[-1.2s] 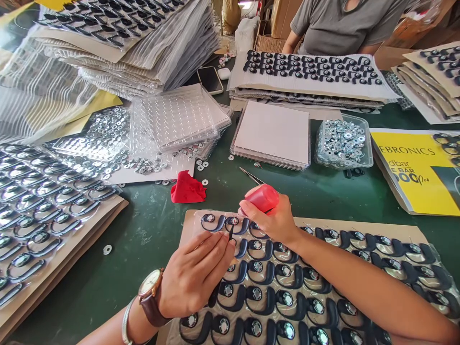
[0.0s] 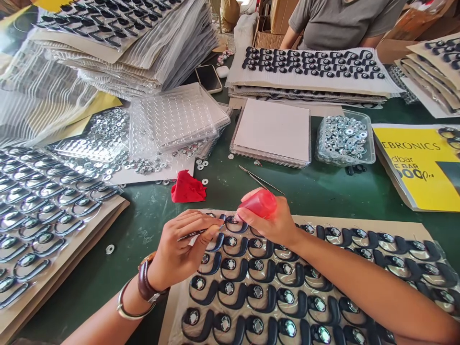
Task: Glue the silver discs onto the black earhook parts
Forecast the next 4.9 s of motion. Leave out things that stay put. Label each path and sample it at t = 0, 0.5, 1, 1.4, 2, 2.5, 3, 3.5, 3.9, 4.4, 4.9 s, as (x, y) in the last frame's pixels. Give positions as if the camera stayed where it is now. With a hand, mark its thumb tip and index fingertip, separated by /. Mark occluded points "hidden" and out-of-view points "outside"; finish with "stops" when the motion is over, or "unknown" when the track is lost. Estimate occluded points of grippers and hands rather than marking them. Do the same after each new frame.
red glue squeeze bottle: (259, 204) (269, 190) (259, 231) (261, 229) (262, 224) (265, 225) (260, 232) (265, 216) (257, 224) (268, 240) (258, 255)
black tweezers: (195, 233) (215, 256) (218, 285) (216, 288) (217, 287) (209, 286) (192, 268) (211, 289) (217, 293) (212, 322) (215, 328)
left hand: (213, 230)/(222, 227) (215, 260)/(231, 245) (213, 301)/(230, 274) (213, 304)/(230, 276) (211, 306)/(231, 275) (212, 287)/(230, 271) (209, 260)/(222, 257) (212, 295)/(230, 275) (216, 305)/(232, 277) (216, 327)/(227, 301) (218, 339)/(230, 310)
right hand: (239, 213)/(243, 210) (250, 195)/(252, 203) (236, 244)/(242, 232) (238, 237)/(243, 230) (240, 232)/(245, 225) (243, 231)/(247, 230) (237, 244)/(241, 233) (245, 227)/(247, 221) (238, 232)/(242, 224) (245, 250)/(249, 240) (235, 267)/(239, 253)

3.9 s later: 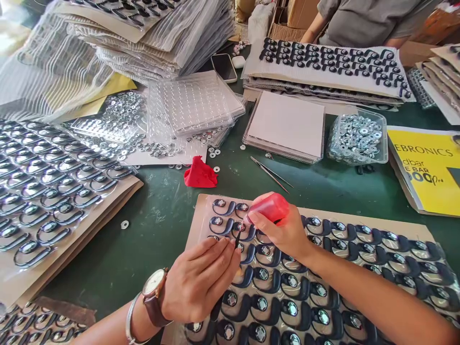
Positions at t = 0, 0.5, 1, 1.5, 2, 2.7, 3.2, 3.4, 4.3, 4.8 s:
red glue squeeze bottle: (268, 210) (281, 223) (268, 238) (275, 230) (274, 229) (272, 234) (280, 238) (278, 259) (276, 261) (271, 255)
black tweezers: (228, 268) (223, 292) (226, 297) (227, 296) (224, 299) (208, 286) (205, 311) (213, 335) (217, 335) (217, 336)
left hand: (227, 277)/(242, 256) (227, 297)/(237, 276) (229, 306)/(239, 284) (226, 311)/(240, 285) (227, 304)/(240, 282) (218, 280)/(238, 271) (220, 302)/(235, 288) (223, 334)/(234, 308) (225, 332)/(235, 310) (225, 339)/(235, 311)
right hand: (250, 215)/(252, 209) (258, 230)/(261, 223) (245, 247)/(249, 235) (252, 235)/(256, 229) (251, 234)/(253, 233) (250, 242)/(253, 238) (253, 261)/(258, 248) (250, 268)/(257, 254) (248, 268)/(254, 256) (246, 263)/(252, 257)

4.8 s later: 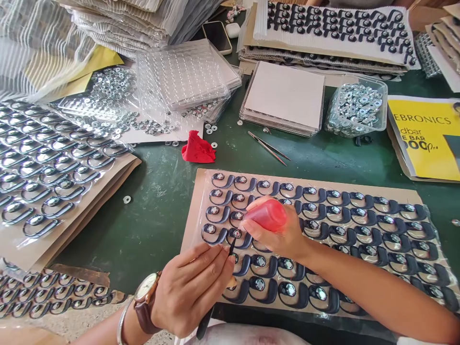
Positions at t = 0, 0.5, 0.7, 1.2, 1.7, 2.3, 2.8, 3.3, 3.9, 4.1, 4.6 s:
red glue squeeze bottle: (267, 216) (269, 215) (268, 217) (266, 219) (264, 247) (265, 250) (268, 243) (266, 241) (269, 243) (270, 245) (265, 252)
black tweezers: (218, 283) (209, 275) (203, 269) (196, 269) (208, 328) (210, 330) (209, 329) (208, 331) (199, 315) (194, 316) (186, 292)
left hand: (225, 284)/(234, 264) (218, 270)/(234, 258) (216, 259)/(232, 252) (215, 261)/(228, 256) (219, 324)/(228, 299) (220, 322)/(229, 300) (217, 325)/(229, 299) (220, 327)/(229, 300) (211, 307)/(228, 295) (209, 303)/(227, 293) (208, 282)/(221, 281)
right hand: (243, 223)/(249, 219) (248, 219)/(250, 219) (245, 223)/(248, 223) (242, 241)/(248, 232) (239, 263)/(244, 253) (238, 263)/(245, 254) (242, 255)/(247, 249) (241, 251)/(249, 249) (245, 252)/(252, 251) (245, 252)/(252, 252) (239, 269)/(245, 258)

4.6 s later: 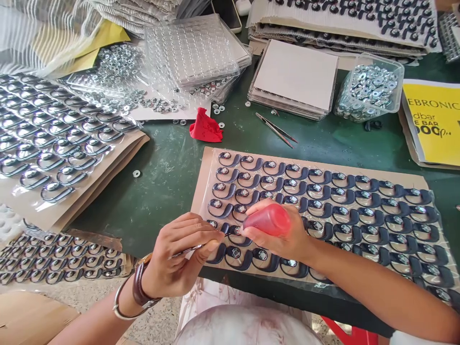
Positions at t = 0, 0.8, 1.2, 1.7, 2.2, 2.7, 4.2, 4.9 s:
red glue squeeze bottle: (269, 220) (275, 244) (266, 255) (273, 246) (273, 245) (270, 252) (314, 132) (303, 140)
black tweezers: (194, 249) (205, 322) (208, 322) (208, 320) (206, 317) (194, 297) (266, 182) (273, 182)
left hand: (215, 244)/(227, 242) (220, 314)/(228, 293) (223, 310)/(230, 293) (223, 312)/(231, 294) (221, 310)/(230, 293) (212, 285)/(227, 283) (267, 186)/(278, 176) (275, 184)/(282, 175)
right hand: (244, 234)/(250, 226) (249, 257)/(253, 240) (241, 268)/(246, 247) (245, 257)/(251, 246) (249, 251)/(255, 254) (244, 264)/(250, 256) (293, 136)/(295, 138) (284, 144)/(285, 146)

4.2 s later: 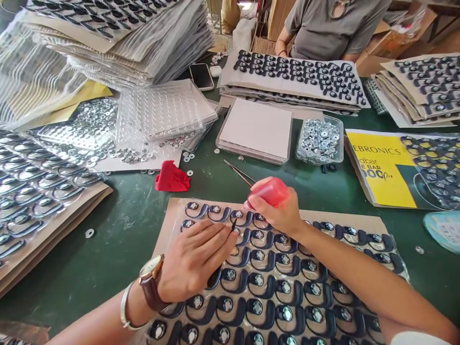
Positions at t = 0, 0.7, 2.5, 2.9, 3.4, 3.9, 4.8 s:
red glue squeeze bottle: (269, 194) (262, 198) (266, 197) (260, 199) (268, 215) (262, 215) (266, 212)
black tweezers: (224, 249) (232, 247) (213, 225) (208, 219) (216, 270) (222, 267) (218, 270)
left hand: (223, 257)/(238, 239) (232, 252)/(244, 236) (225, 224)/(236, 221) (223, 218)/(231, 217) (222, 275)/(233, 258) (221, 280)/(235, 260) (220, 274)/(235, 257)
right hand: (249, 199)/(254, 197) (243, 204)/(248, 201) (247, 200)/(251, 203) (239, 205)/(247, 206) (247, 223)/(251, 215) (242, 223)/(246, 221) (247, 215)/(249, 218)

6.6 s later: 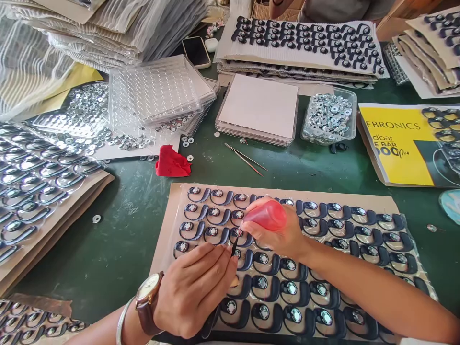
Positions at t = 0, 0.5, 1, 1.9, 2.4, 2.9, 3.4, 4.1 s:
red glue squeeze bottle: (267, 217) (269, 212) (270, 211) (273, 216) (264, 242) (272, 241) (268, 238) (272, 237)
black tweezers: (224, 280) (222, 281) (219, 280) (209, 300) (220, 320) stops
left hand: (221, 287)/(238, 265) (220, 290)/(237, 265) (223, 278)/(238, 261) (220, 297)/(234, 278) (227, 320)/(237, 295) stops
right hand: (243, 227)/(247, 217) (245, 220)/(251, 216) (251, 215)/(253, 219) (249, 237)/(255, 227) (240, 258)/(246, 248) (245, 251)/(250, 242) (244, 247)/(250, 241) (248, 244)/(253, 246)

